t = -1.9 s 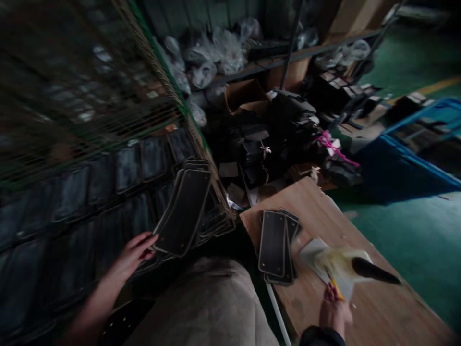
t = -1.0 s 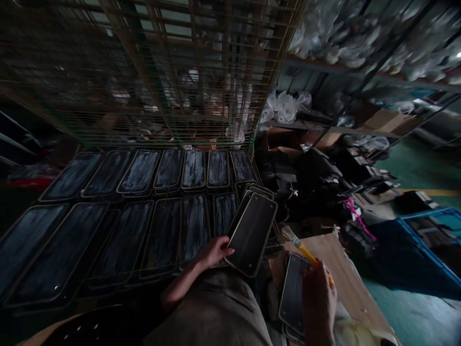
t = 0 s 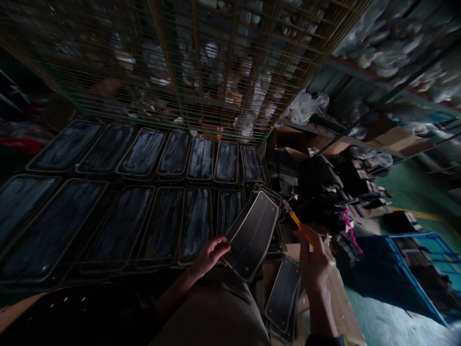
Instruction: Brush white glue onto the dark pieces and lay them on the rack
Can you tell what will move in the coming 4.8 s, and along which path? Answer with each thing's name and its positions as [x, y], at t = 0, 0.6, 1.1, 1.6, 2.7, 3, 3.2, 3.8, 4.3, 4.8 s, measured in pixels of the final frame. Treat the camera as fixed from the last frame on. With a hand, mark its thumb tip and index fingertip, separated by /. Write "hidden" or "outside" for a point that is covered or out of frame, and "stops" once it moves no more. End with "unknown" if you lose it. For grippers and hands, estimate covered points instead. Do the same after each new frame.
yellow-handled glue brush: [298, 224] [285, 216] [273, 245] [264, 242] [257, 227] [271, 203] [260, 221] [278, 204] [277, 215] [261, 273]
right hand: [301, 235]/[301, 226] [285, 221]/[284, 214] [275, 248]/[272, 240] [272, 244]/[267, 241] [264, 227]/[261, 226] [272, 208]/[270, 205] [263, 223]/[260, 220] [279, 207]/[277, 204] [278, 222]/[276, 218] [268, 283]/[261, 275]

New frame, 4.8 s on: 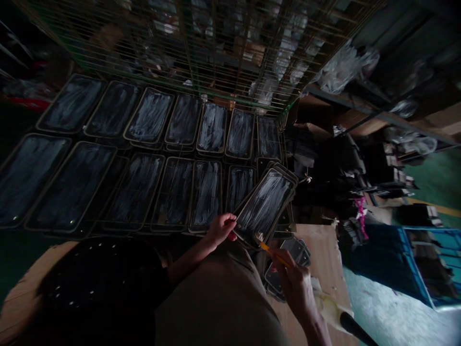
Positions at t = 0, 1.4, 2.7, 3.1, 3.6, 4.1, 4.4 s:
yellow-handled glue brush: [272, 252] [289, 216] [259, 243] [273, 257] [277, 252] [264, 229] [275, 248]
right hand: [278, 261]/[271, 253] [293, 223]/[290, 217] [262, 250]/[257, 244] [277, 267]/[275, 259] [282, 259]/[279, 252] [269, 234]/[266, 231] [286, 251]/[283, 247]

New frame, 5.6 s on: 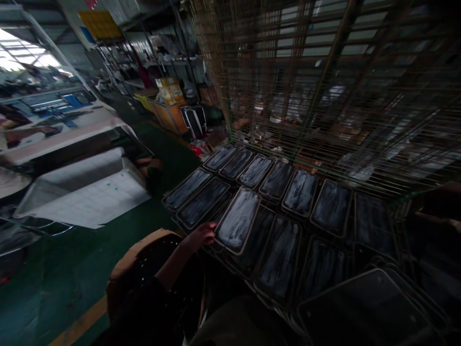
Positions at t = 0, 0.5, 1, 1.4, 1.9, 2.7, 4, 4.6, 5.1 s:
dark rounded rectangular panel: [367, 312] [367, 312] [367, 312] [376, 332] [390, 341] outside outside [388, 338] [393, 341]

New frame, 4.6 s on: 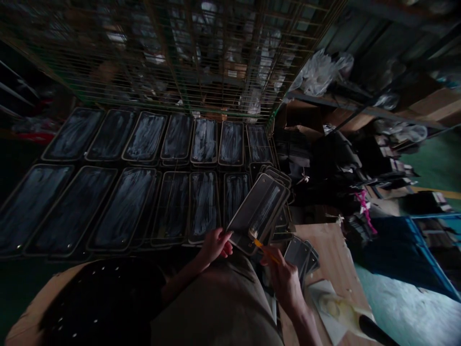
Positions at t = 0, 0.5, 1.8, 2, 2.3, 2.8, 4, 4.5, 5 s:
yellow-handled glue brush: [264, 249] [278, 206] [258, 221] [272, 196] [282, 183] [286, 194] [267, 244] [280, 222] [271, 206]
right hand: [271, 258]/[264, 249] [289, 206]/[285, 205] [271, 219]/[268, 218] [282, 197]/[279, 197] [289, 187]/[288, 185] [290, 197]/[289, 192] [272, 256]/[266, 248] [288, 229]/[286, 224] [280, 206]/[278, 206]

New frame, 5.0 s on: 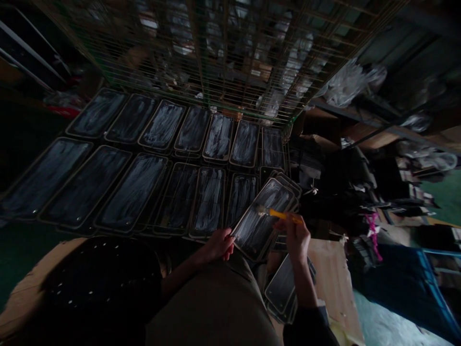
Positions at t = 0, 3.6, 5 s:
yellow-handled glue brush: [278, 214] [344, 307] hidden
dark rounded rectangular panel: [262, 217] [171, 193] [171, 193]
left hand: [238, 238]/[232, 243] [215, 247]/[212, 241] unknown
right hand: [289, 217]/[285, 215] [344, 326]/[346, 314] unknown

